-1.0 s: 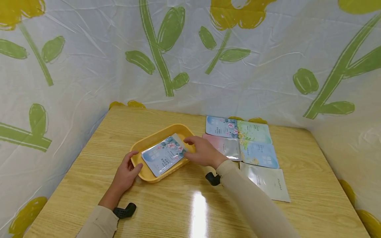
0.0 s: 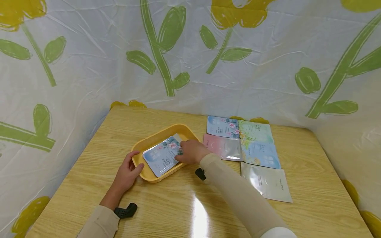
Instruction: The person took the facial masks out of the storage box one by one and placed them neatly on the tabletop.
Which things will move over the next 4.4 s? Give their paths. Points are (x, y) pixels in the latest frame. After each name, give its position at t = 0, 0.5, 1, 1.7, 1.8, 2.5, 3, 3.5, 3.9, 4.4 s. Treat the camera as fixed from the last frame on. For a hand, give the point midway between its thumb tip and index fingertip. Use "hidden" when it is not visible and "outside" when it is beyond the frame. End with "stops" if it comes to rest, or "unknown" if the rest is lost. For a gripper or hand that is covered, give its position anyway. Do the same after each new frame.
right hand: (185, 154) (185, 156) (182, 154) (179, 152) (177, 152) (172, 154) (166, 157) (167, 157) (169, 156) (174, 156)

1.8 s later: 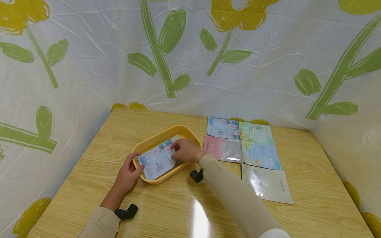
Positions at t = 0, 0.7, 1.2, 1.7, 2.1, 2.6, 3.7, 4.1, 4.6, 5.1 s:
blue floral facial mask packet: (161, 159) (161, 159) (159, 159) (160, 158) (161, 157) (164, 157) (188, 152) (200, 152) (217, 157) (230, 163)
right hand: (177, 154) (172, 156) (167, 158) (167, 158) (170, 157) (175, 157) (200, 154) (213, 154) (229, 159) (241, 165)

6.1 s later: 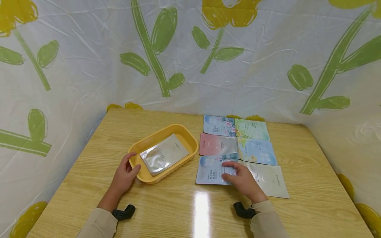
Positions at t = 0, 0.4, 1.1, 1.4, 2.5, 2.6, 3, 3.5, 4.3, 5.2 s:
right hand: (228, 170) (228, 171) (235, 169) (240, 168) (241, 171) (240, 171) (241, 171) (242, 172) (243, 172) (215, 152)

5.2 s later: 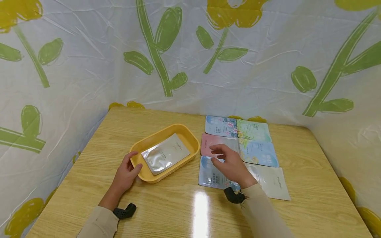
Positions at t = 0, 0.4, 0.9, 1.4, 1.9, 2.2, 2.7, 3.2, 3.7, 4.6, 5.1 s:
silver-beige facial mask packet: (166, 154) (166, 154) (166, 154) (164, 155) (164, 154) (163, 154) (161, 158) (161, 159) (161, 157) (168, 153) (177, 154)
right hand: (217, 153) (196, 148) (182, 144) (178, 144) (180, 147) (180, 149) (177, 150) (175, 153) (170, 155) (181, 151) (190, 153)

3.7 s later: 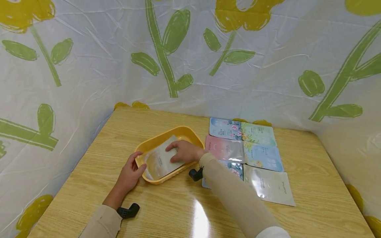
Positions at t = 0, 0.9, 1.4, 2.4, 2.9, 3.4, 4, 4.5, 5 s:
silver-beige facial mask packet: (165, 158) (173, 154) (181, 156) (207, 181) (223, 201) (235, 211) (244, 217) (248, 219) (250, 220)
right hand: (174, 156) (185, 153) (195, 155) (221, 181) (237, 200) (248, 209) (259, 216) (263, 219) (265, 220)

